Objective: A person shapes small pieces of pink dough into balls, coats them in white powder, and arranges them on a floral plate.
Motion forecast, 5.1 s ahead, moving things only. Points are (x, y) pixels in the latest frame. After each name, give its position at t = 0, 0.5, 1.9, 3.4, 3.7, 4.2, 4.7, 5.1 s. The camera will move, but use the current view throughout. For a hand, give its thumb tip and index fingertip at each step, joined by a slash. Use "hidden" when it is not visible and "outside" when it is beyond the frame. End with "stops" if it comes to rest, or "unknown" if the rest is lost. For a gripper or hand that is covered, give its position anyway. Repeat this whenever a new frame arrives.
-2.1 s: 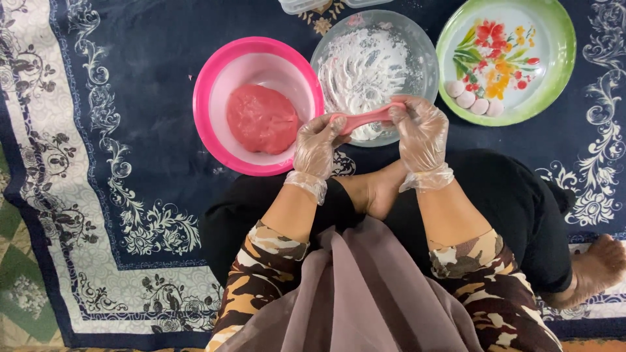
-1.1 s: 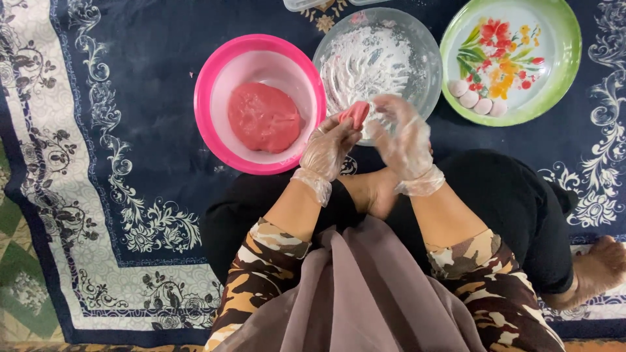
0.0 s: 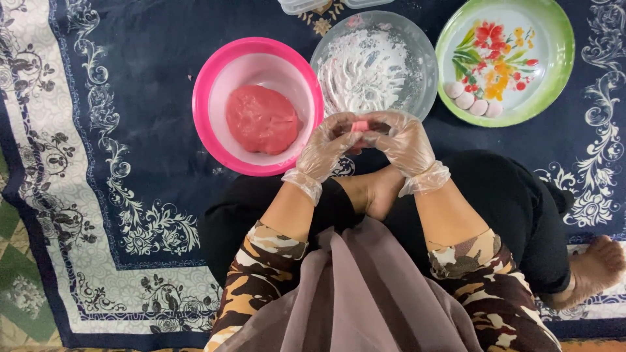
left hand: (360, 133)/(356, 122) (353, 124)/(348, 121) (351, 123)/(347, 116) (349, 121)/(346, 112) (361, 127)/(354, 111) (350, 127)/(349, 121) (357, 130)/(355, 122) (356, 136)/(353, 131)
right hand: (358, 136)/(361, 117) (369, 122)/(372, 114) (369, 125)/(367, 112) (369, 121)/(374, 112) (364, 126)/(362, 114) (359, 155)/(362, 118) (357, 144)/(357, 119) (353, 147)/(356, 121)

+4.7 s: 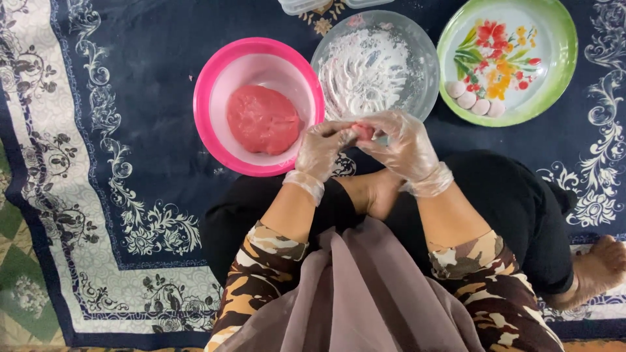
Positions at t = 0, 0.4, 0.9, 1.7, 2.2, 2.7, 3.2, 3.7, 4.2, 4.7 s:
small pink dough ball: (363, 131) (364, 137) (358, 127) (364, 132) (361, 142) (364, 130) (363, 140) (359, 146) (366, 139) (367, 136)
left hand: (358, 130)/(356, 122) (356, 136)/(354, 131) (350, 131)/(347, 125) (350, 131)/(345, 126) (353, 132)/(349, 129) (353, 132)/(352, 128) (353, 134)/(351, 135) (357, 141)/(355, 136) stops
right hand: (358, 144)/(357, 119) (354, 147)/(356, 121) (356, 150)/(367, 105) (350, 150)/(356, 114) (355, 143)/(345, 123) (348, 140)/(357, 113) (348, 149)/(348, 125) (347, 168)/(344, 128) (351, 147)/(352, 119) (353, 144)/(356, 118)

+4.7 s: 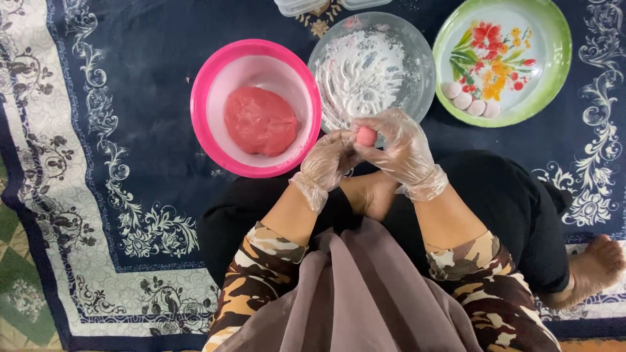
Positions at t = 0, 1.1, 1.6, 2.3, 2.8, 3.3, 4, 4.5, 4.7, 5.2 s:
small pink dough ball: (366, 136) (343, 153) hidden hidden (326, 154) hidden hidden hidden (326, 144) (327, 142)
left hand: (356, 136)/(355, 138) (322, 116)/(350, 97) (340, 155)/(330, 112) (300, 125)/(347, 102) (282, 120)/(309, 94) (304, 146)/(331, 109) (281, 113)/(324, 92) (313, 122)/(336, 97) (317, 146)/(330, 103) (304, 110)/(337, 92)
right hand: (352, 144)/(355, 118) (346, 146)/(358, 99) (324, 149)/(326, 107) (296, 200)/(294, 137) (304, 187)/(311, 113) (303, 197)/(289, 144) (303, 200)/(300, 130) (314, 161)/(312, 111) (310, 173)/(322, 108) (302, 191)/(296, 157)

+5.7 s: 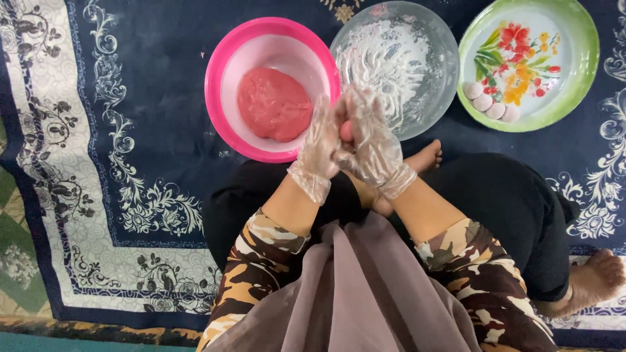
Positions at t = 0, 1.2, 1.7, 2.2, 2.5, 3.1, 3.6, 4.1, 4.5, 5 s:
small pink dough ball: (347, 131) (334, 129) (360, 130) (382, 98) (369, 99) (365, 101) (363, 103) (362, 107) (362, 109) (362, 112)
left hand: (323, 99)/(359, 86) (297, 94)/(333, 73) (342, 119)/(363, 99) (329, 112)/(340, 94) (311, 91)/(326, 80) (307, 94)/(318, 83) (302, 96)/(313, 85) stops
right hand: (337, 165)/(337, 118) (327, 184)/(337, 109) (360, 158)/(346, 103) (379, 97)/(383, 85) (386, 93)/(387, 85) (380, 100)/(381, 104) (391, 103)/(389, 102) (386, 118)/(372, 105) (379, 133)/(365, 120) (373, 116)/(365, 102)

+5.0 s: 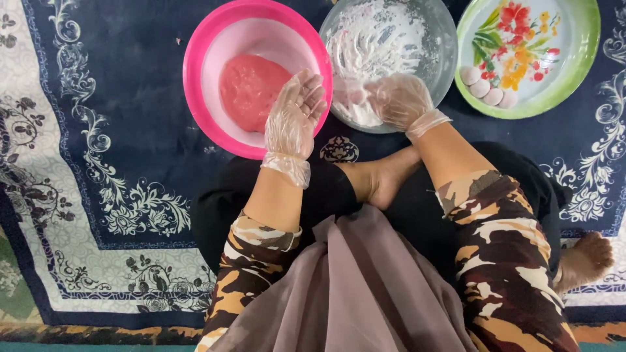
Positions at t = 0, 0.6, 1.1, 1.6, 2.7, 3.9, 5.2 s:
small pink dough ball: (356, 97) hidden hidden hidden hidden (398, 61) (543, 90)
right hand: (368, 101)/(359, 85) (383, 80)/(375, 73) (364, 96)/(363, 88) (358, 81)/(361, 67) (393, 76)/(386, 63) (403, 74)/(396, 69) (544, 102)/(542, 82)

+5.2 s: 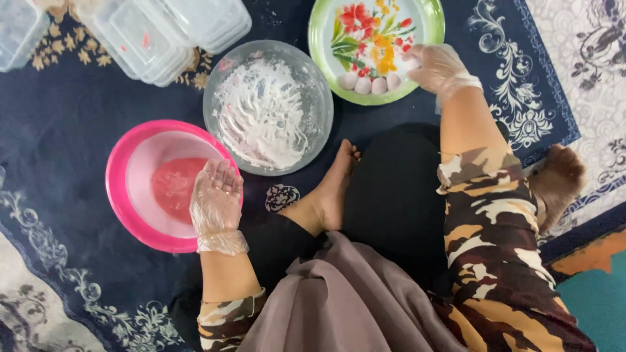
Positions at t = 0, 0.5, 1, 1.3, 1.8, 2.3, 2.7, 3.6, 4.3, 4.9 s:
small pink dough ball: (411, 65) (406, 71) (400, 75) (395, 77) stops
pink plastic bowl: (173, 186) (173, 186) (173, 186) (173, 186) (173, 186) (174, 179) (175, 176) (170, 178) (157, 187) (166, 180)
left hand: (202, 174)/(212, 162) (201, 177)/(211, 165) (187, 179)/(196, 165) (149, 193)/(156, 176) (159, 183)/(157, 173) (155, 179)/(156, 177) (161, 185)/(159, 185) (160, 190)/(159, 183) (156, 193)/(153, 186) (162, 188)/(158, 182)
right hand: (419, 73)/(409, 58) (420, 67)/(407, 63) (377, 63)/(376, 53) (310, 117)/(298, 103) (263, 154)/(259, 147) (249, 156)/(252, 155) (244, 166)/(245, 162) (241, 161)/(247, 158) (252, 155)/(246, 151) (224, 169)/(228, 166)

